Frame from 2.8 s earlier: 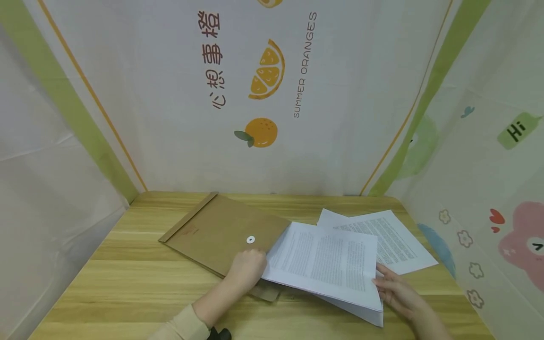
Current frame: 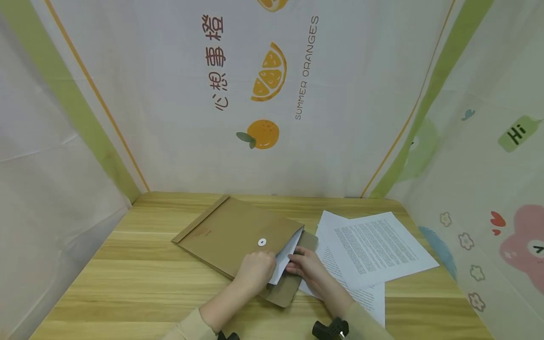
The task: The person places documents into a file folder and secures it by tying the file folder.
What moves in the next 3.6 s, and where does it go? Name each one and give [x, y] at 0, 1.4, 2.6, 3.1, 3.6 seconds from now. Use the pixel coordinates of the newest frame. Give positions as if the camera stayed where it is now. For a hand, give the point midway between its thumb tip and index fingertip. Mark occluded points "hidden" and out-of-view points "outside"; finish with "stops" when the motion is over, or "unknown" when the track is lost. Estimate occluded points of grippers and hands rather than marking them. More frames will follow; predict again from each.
left hand: [267, 263] [271, 272] [313, 271] [324, 267] [324, 261]
right hand: [284, 254] [284, 251] [353, 241] [400, 238] [422, 243]

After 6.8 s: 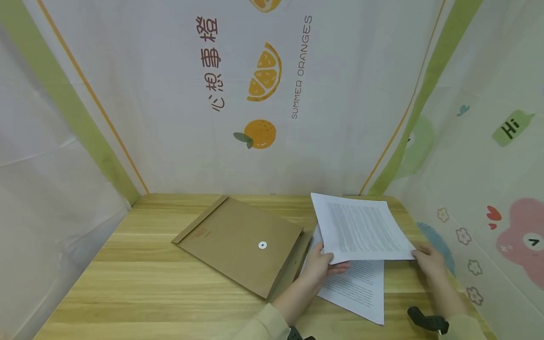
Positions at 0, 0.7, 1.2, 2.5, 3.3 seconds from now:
white printed document: [359, 228] [356, 221] [354, 224] [330, 228] [320, 220]
left hand: [332, 250] [331, 248] [316, 242] [298, 237] [296, 234]
right hand: [415, 247] [378, 234] [378, 238] [366, 248] [353, 247]

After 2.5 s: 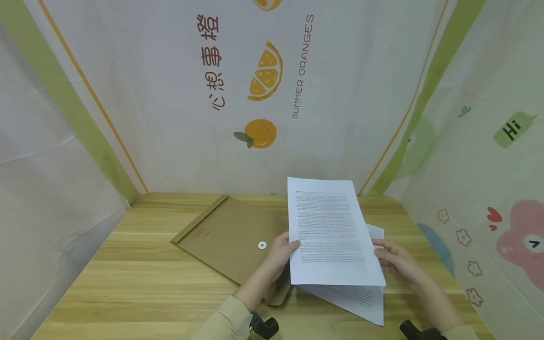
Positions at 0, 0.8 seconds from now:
white printed document: [330, 229] [320, 220]
right hand: [366, 248] [353, 247]

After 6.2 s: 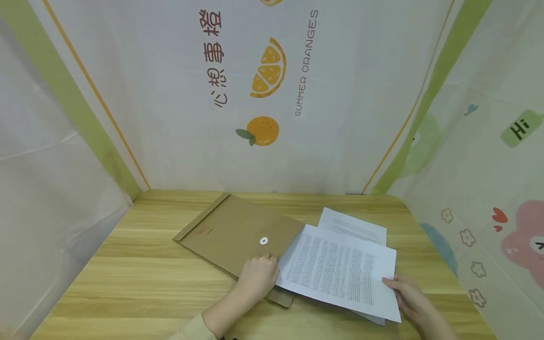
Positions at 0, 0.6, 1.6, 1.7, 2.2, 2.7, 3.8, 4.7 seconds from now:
white printed document: [331, 270] [315, 265] [297, 260] [294, 259] [291, 256] [285, 266] hidden hidden
left hand: [269, 266] [271, 267] [273, 265] [273, 265] [276, 266] [278, 265] [277, 267] [328, 283]
right hand: [375, 279] [344, 267] [300, 252] [297, 251] [287, 249] [282, 244] [324, 242] [369, 251]

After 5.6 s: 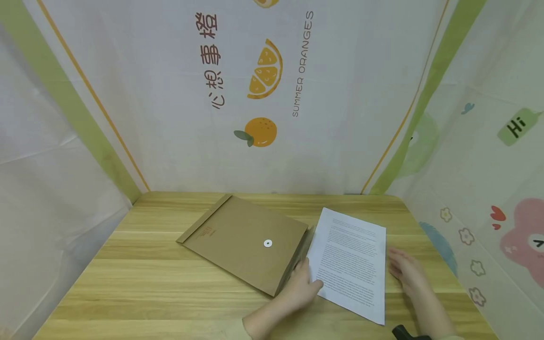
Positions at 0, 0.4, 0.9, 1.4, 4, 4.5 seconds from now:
white printed document: [348, 263] [348, 263] [351, 264] [359, 253] [351, 249] hidden
left hand: [310, 270] [310, 263] [307, 265] [308, 264] [275, 239] [276, 271]
right hand: [387, 251] [388, 252] [380, 262] [388, 253] unknown

